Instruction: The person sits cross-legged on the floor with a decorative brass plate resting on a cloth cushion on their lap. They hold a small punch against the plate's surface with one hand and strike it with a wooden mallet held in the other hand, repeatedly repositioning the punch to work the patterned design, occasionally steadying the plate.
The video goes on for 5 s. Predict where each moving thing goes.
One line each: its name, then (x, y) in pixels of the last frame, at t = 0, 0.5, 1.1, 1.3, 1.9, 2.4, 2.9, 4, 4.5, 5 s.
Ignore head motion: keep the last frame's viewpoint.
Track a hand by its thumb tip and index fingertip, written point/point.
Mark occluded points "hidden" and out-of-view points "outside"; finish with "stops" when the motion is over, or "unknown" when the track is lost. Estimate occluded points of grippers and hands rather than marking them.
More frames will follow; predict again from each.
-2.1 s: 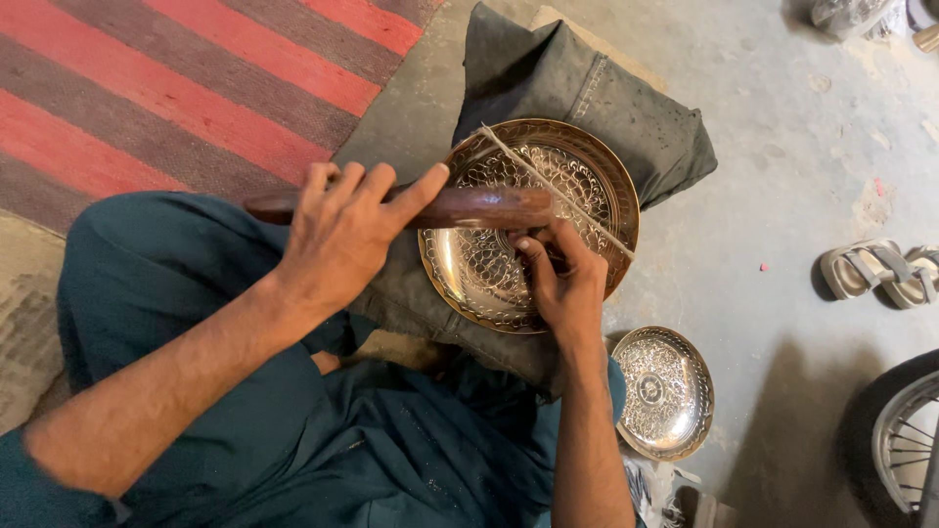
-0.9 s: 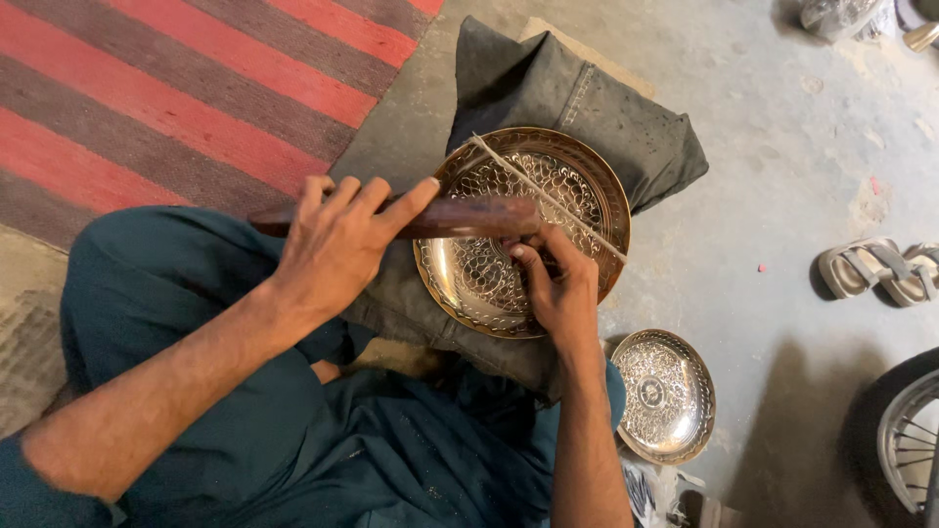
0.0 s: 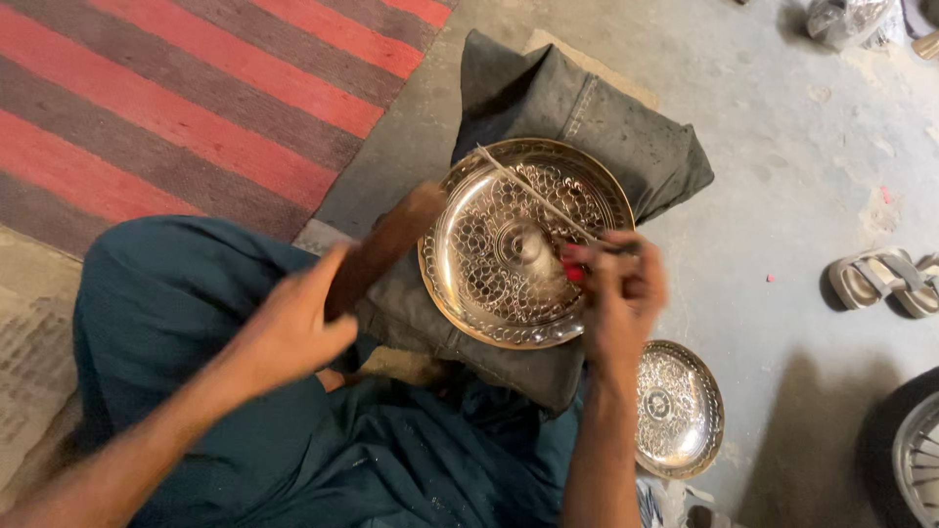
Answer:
dark wooden mallet stick: (352, 276) (339, 412) (350, 403) (350, 403) (350, 403) (350, 403) (350, 403) (359, 402) (362, 324) (385, 274)
small metal punch with red band: (599, 257) (640, 286) hidden hidden hidden hidden hidden (511, 210) (502, 228) (500, 231)
large engraved brass plate: (525, 243) (525, 243) (531, 237) (542, 241) (546, 245) (528, 256) (525, 249) (548, 236) stops
thin beige cord: (546, 202) (546, 202) (546, 202) (533, 250) (529, 257) (550, 244) (548, 205) (569, 191) stops
left hand: (347, 316)/(354, 241) (378, 329)/(368, 293) (444, 262)/(428, 257) (465, 185)/(455, 180) (472, 172)/(464, 152) (445, 183)/(448, 159) (430, 174)/(436, 149) (370, 422)/(351, 357) (374, 342)/(356, 264) (386, 308)/(382, 212)
right hand: (602, 254)/(608, 238) (633, 269)/(638, 264) (590, 286)/(566, 276) (573, 287)/(558, 278) (595, 307)/(594, 282) (634, 301)/(623, 306) (647, 262)/(624, 237) (509, 234)/(504, 213) (502, 246)/(498, 222) (499, 251)/(498, 232)

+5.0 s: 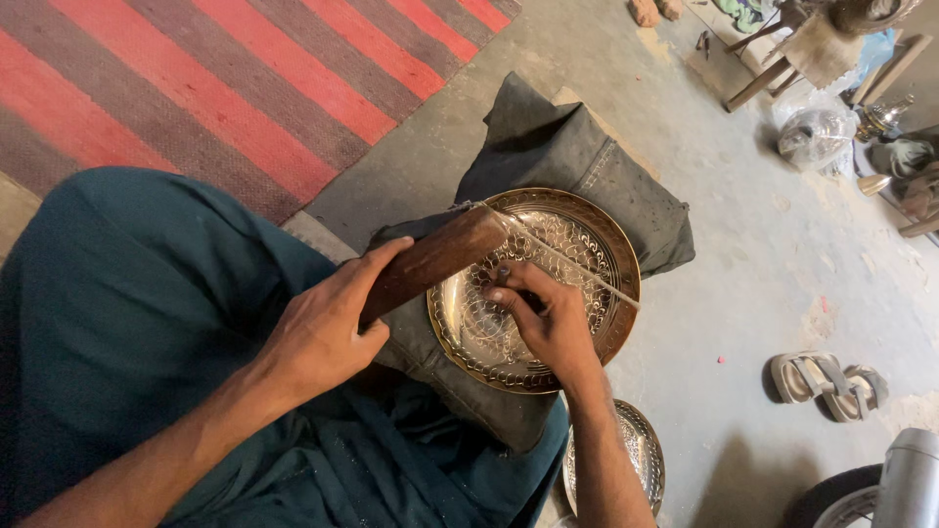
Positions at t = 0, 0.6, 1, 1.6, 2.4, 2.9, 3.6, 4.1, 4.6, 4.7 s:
dark wooden mallet stick: (379, 293) (363, 283) (374, 284) (381, 262) (382, 255) (393, 250) (402, 247) (379, 252) (383, 279) (395, 274)
small metal punch with red band: (497, 277) (489, 284) (509, 275) (503, 284) (500, 281) (504, 277) (510, 274) (508, 278) (526, 290) (524, 292)
left hand: (380, 327)/(399, 239) (362, 307)/(395, 230) (372, 320)/(402, 226) (373, 270)/(422, 209) (375, 262)/(422, 208) (383, 267)/(423, 205) (381, 261)/(431, 209) (372, 253)/(426, 210) (386, 316)/(430, 232) (379, 311)/(426, 229)
right hand: (493, 294)/(496, 278) (490, 295)/(484, 273) (500, 289)/(509, 261) (496, 289)/(504, 273) (498, 286)/(502, 274) (503, 286)/(508, 268) (503, 290)/(508, 270) (506, 293)/(510, 271) (518, 299)/(529, 285) (515, 304)/(523, 289)

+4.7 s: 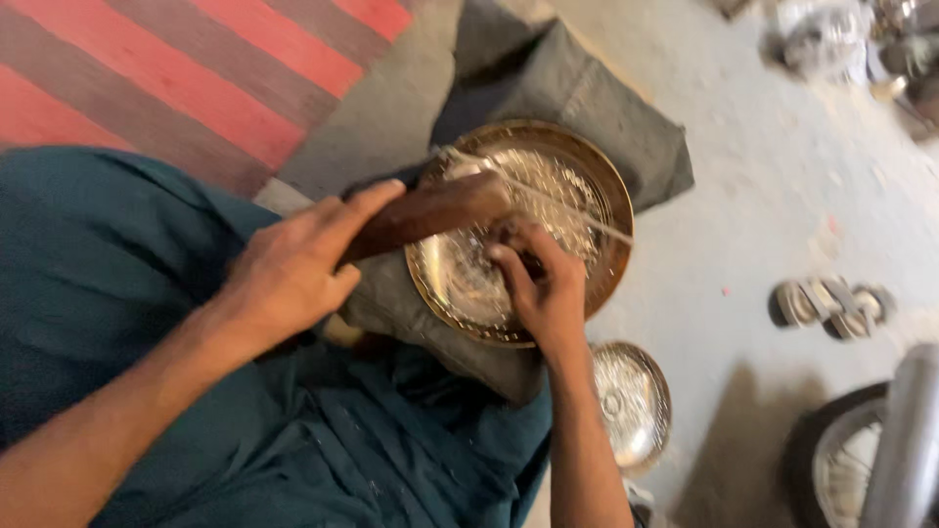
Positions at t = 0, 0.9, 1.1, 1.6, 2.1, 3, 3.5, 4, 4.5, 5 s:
dark wooden mallet stick: (370, 232) (375, 221) (379, 214) (359, 206) (382, 194) (376, 199) (361, 191) (325, 226) (358, 209) (380, 153)
small metal punch with red band: (502, 236) (504, 228) (503, 229) (500, 235) (504, 228) (502, 231) (504, 234) (536, 249) (514, 249) (509, 256)
left hand: (353, 270)/(389, 179) (364, 255)/(401, 163) (357, 248)/(400, 159) (349, 210)/(408, 159) (361, 215)/(399, 144) (354, 206)/(405, 150) (354, 195)/(405, 148) (329, 261)/(358, 173) (343, 239)/(388, 163) (387, 150)/(467, 138)
right hand: (493, 249)/(500, 233) (496, 244)/(508, 219) (494, 245)/(504, 223) (493, 245)/(502, 230) (494, 244)/(505, 226) (494, 242)/(500, 227) (497, 245)/(502, 227) (534, 251)/(546, 233) (505, 257)/(516, 239) (501, 257)/(508, 245)

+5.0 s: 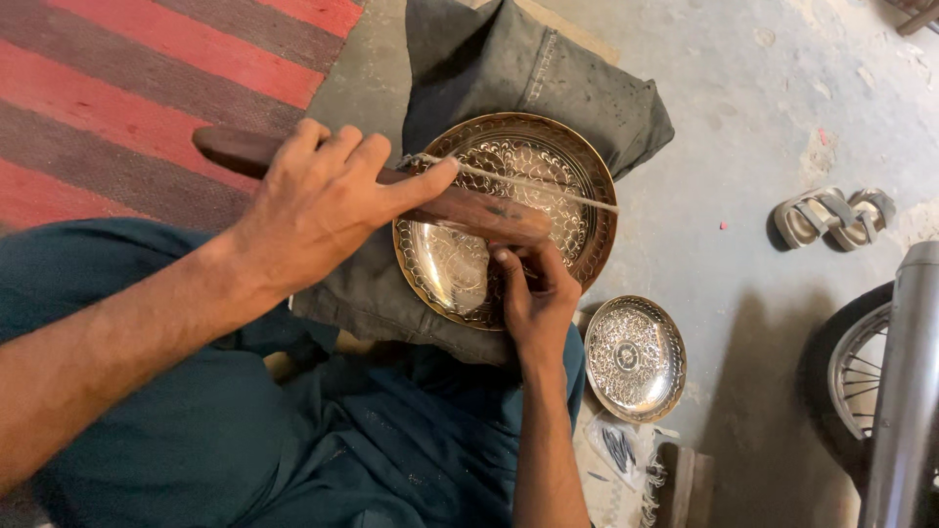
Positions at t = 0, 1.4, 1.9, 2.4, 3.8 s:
dark wooden mallet stick: (374, 185) (407, 196) (387, 188) (413, 180) (376, 212)
left hand: (380, 179)/(452, 156) (391, 191)/(451, 161) (390, 190)/(449, 151) (390, 191)/(449, 151) (361, 245)/(406, 169)

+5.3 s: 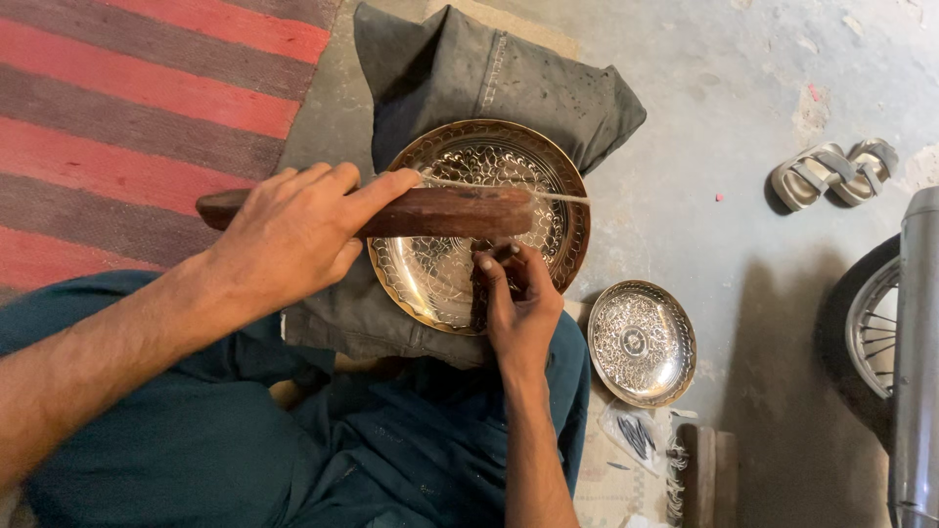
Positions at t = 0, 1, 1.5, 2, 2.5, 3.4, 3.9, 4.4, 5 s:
dark wooden mallet stick: (367, 211) (373, 202) (381, 205) (339, 209) (291, 265) (363, 207) (394, 206) (348, 194) (346, 233)
small metal punch with red band: (497, 254) (497, 258) (498, 256) (496, 258) (496, 270) (491, 269) (490, 270) (488, 273) (483, 264)
left hand: (354, 223)/(411, 166) (381, 212)/(422, 166) (369, 214)/(417, 172) (344, 206)/(401, 174) (302, 297)/(325, 218) (345, 215)/(427, 175) (382, 234)/(445, 157) (376, 213)/(439, 165) (324, 267)/(388, 180)
right hand: (486, 260)/(498, 244) (488, 262)/(498, 249) (488, 263)/(497, 251) (490, 266)/(499, 248) (485, 274)/(494, 260) (482, 273)/(491, 263) (483, 278)/(496, 261) (481, 277)/(494, 263) (475, 271)/(488, 255)

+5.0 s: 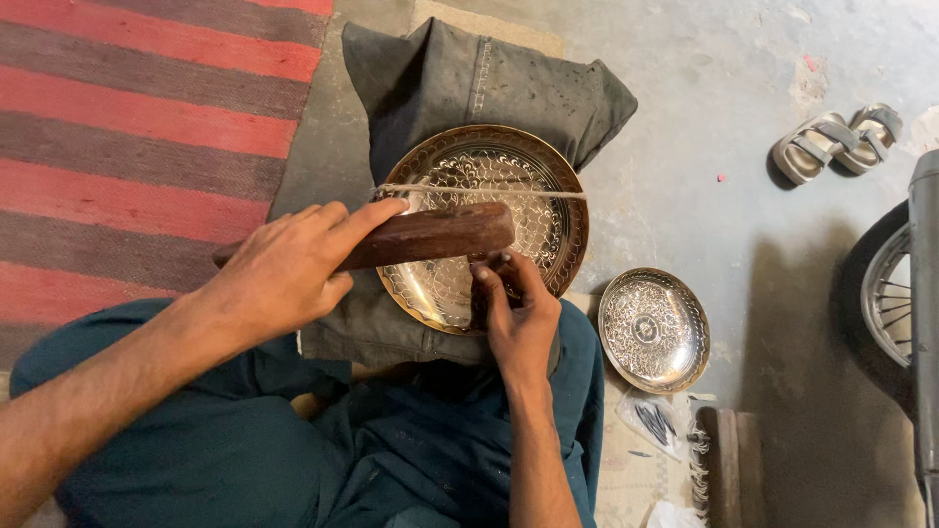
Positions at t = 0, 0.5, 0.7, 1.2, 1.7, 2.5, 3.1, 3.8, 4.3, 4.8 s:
dark wooden mallet stick: (367, 243) (355, 231) (352, 227) (377, 223) (358, 229) (339, 242) (326, 432) (331, 465) stops
small metal punch with red band: (491, 261) (492, 271) (492, 267) (495, 263) (495, 270) (511, 274) (607, 292) (596, 288) hidden hidden
left hand: (346, 276)/(398, 191) (361, 235)/(419, 182) (364, 232)/(412, 181) (373, 238)/(410, 179) (362, 232)/(406, 185) (325, 273)/(356, 198) (337, 478)/(301, 405) (402, 308)/(381, 274) (401, 302)/(383, 283) (381, 208)/(379, 187)
right hand: (485, 268)/(496, 252) (485, 273)/(495, 253) (485, 272)/(496, 254) (488, 269)/(496, 253) (489, 272)/(497, 252) (517, 274)/(524, 260) (622, 274)/(617, 270) (579, 279)/(588, 291) (593, 343)/(605, 333) (590, 207)/(580, 210)

